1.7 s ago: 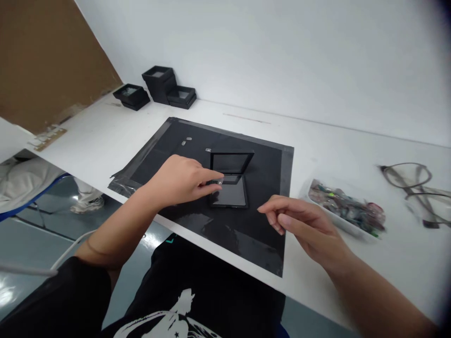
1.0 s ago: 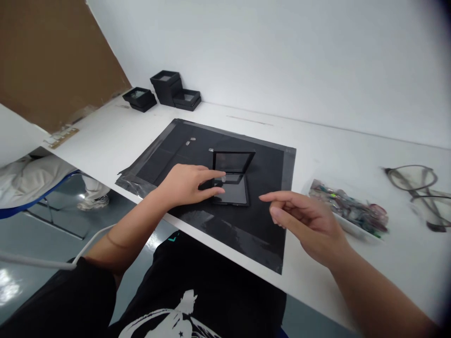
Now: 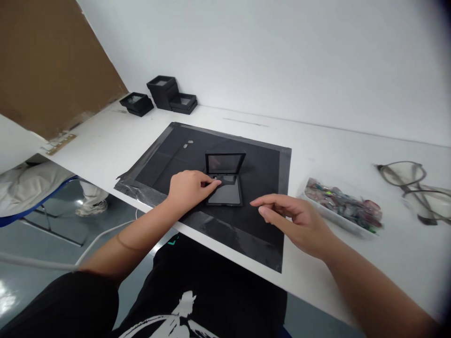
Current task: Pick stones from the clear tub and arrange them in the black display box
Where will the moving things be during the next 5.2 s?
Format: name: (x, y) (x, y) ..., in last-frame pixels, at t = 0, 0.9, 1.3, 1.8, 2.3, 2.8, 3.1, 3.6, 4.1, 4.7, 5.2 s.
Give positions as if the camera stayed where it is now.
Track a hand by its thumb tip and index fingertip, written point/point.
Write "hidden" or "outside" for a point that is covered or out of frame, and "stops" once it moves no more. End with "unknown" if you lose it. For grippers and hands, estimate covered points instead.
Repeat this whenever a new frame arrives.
left hand: (219, 181)/(212, 185) (212, 176)/(204, 182) (209, 177)/(200, 178) (208, 182)/(207, 175) (209, 183)/(209, 181) (205, 183)/(210, 180) (205, 184)/(215, 183) (211, 190)/(214, 182) (209, 187)/(216, 187) (213, 184)/(215, 184) (207, 183)/(212, 183)

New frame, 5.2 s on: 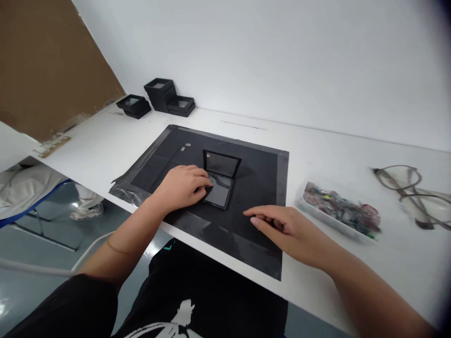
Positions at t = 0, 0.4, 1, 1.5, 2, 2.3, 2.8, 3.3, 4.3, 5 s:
translucent glittery stone: (183, 148) (183, 148) (183, 148) (183, 148) (183, 148) (183, 148) (200, 145) (256, 202) (268, 258) (256, 223)
left hand: (204, 187)/(210, 187) (206, 183)/(211, 184) (206, 179)/(213, 177) (200, 171)/(201, 162) (191, 172)/(190, 166) (184, 151)/(180, 147) (200, 148)/(196, 151) (242, 202)/(248, 216) (273, 246)/(267, 262) (259, 216)/(252, 230)
right hand: (253, 217)/(244, 216) (252, 219)/(244, 218) (250, 220)/(244, 217) (251, 222)/(244, 217) (251, 221)/(245, 217) (250, 220)/(245, 216) (258, 211)/(247, 215) (269, 214)/(253, 215) (263, 250)/(257, 235) (259, 228)/(254, 219)

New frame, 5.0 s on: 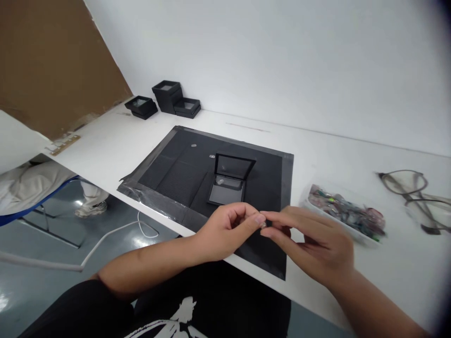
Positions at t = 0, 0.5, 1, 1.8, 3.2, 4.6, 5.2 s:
black hinged display box: (230, 179) (231, 182) (232, 182) (231, 182) (233, 180) (244, 188) (243, 185)
small translucent stone: (221, 181) hidden hidden hidden (221, 177) (231, 186) (231, 186)
translucent glittery stone: (264, 223) (258, 212) (258, 211) (263, 207) (269, 200) (237, 191) (238, 190)
left hand: (266, 216)/(258, 229) (223, 196)/(225, 178) (219, 192)/(222, 189) (212, 184)/(218, 189) (222, 179)/(218, 170) (199, 148)/(197, 149) (195, 142)/(195, 144)
right hand: (266, 228)/(261, 218) (261, 215)/(257, 210) (261, 213)/(258, 209) (265, 209)/(262, 205) (271, 204)/(265, 197) (242, 197)/(241, 181) (253, 195)/(247, 186)

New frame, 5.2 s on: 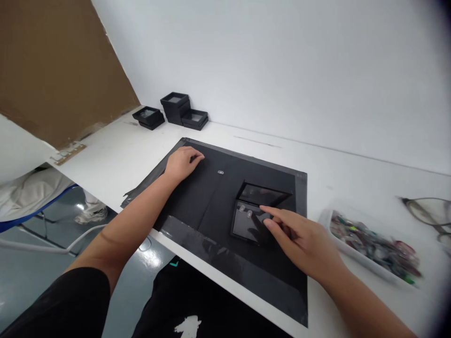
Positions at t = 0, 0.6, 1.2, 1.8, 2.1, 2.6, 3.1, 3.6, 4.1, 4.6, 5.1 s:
translucent grey oval stone: (202, 157) (287, 231) (335, 289) (308, 260) (312, 239) (266, 216) (256, 212) stops
shiny silver-flecked stone: (221, 172) (221, 172) (221, 172) (221, 172) (221, 172) (221, 172) (221, 172) (221, 172) (237, 176) (279, 228) (276, 235)
left hand: (203, 156)/(203, 158) (286, 227)/(288, 207) (328, 287)/(333, 268) (306, 258)/(312, 239) (240, 220)/(254, 220) (240, 226)/(238, 226) (234, 208)/(230, 210) (222, 172)/(221, 168) (234, 177)/(233, 175) (265, 225)/(274, 225) (272, 243)/(276, 242)
right hand: (269, 222)/(261, 209) (345, 241)/(272, 215) (321, 295)/(352, 243) (299, 260)/(309, 249) (307, 240)/(315, 233) (270, 221)/(267, 215) (258, 217)/(255, 207) (262, 218)/(259, 208) (265, 218)/(259, 209) (279, 231)/(279, 219) (274, 232)/(265, 221)

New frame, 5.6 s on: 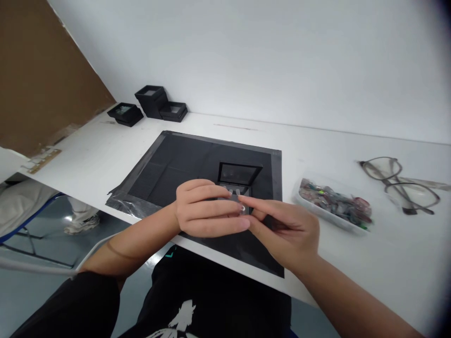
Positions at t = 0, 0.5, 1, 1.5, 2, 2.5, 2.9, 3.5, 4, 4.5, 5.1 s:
shiny silver-flecked stone: (244, 208) (259, 201) (247, 192) stops
left hand: (238, 220)/(244, 230) (222, 183)/(221, 182) (217, 172)/(219, 163) (216, 171)/(219, 165) (218, 170)/(221, 169) (219, 170)/(222, 167) (217, 169)/(221, 165) (218, 169)/(223, 162) (222, 170)/(222, 155) (211, 167)/(215, 159) (241, 218)/(246, 214)
right hand: (243, 213)/(236, 198) (254, 203)/(255, 191) (246, 195)/(244, 189) (246, 193)/(243, 191) (248, 193)/(246, 195) (252, 195)/(243, 196) (247, 192)/(245, 188) (243, 191)/(241, 191) (244, 191)/(242, 187) (248, 192)/(245, 191) (319, 195)/(320, 194)

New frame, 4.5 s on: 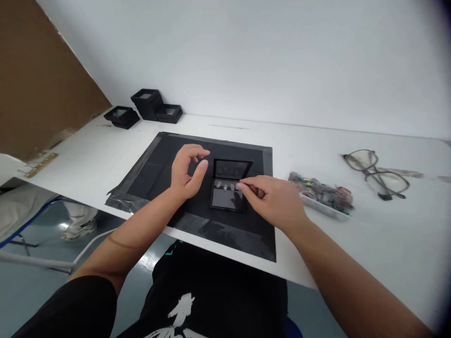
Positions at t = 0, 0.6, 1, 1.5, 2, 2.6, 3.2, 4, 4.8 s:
pale pink translucent stone: hidden hidden (299, 184) (316, 173) (329, 179) (301, 186) (247, 209) (242, 201) (276, 201)
left hand: (205, 162)/(209, 155) (235, 209)/(239, 205) (237, 210)/(236, 208) (234, 204)/(233, 205) (233, 205)/(235, 204) (233, 204)/(233, 203) (240, 216)/(244, 206) (239, 206)/(236, 207) (221, 180)/(225, 173)
right hand: (240, 185)/(238, 186) (305, 186)/(307, 186) (300, 188)/(302, 191) (324, 174)/(317, 171) (335, 179)/(341, 165) (310, 188)/(312, 186) (247, 207)/(236, 204) (245, 207)/(238, 195) (274, 210)/(271, 189)

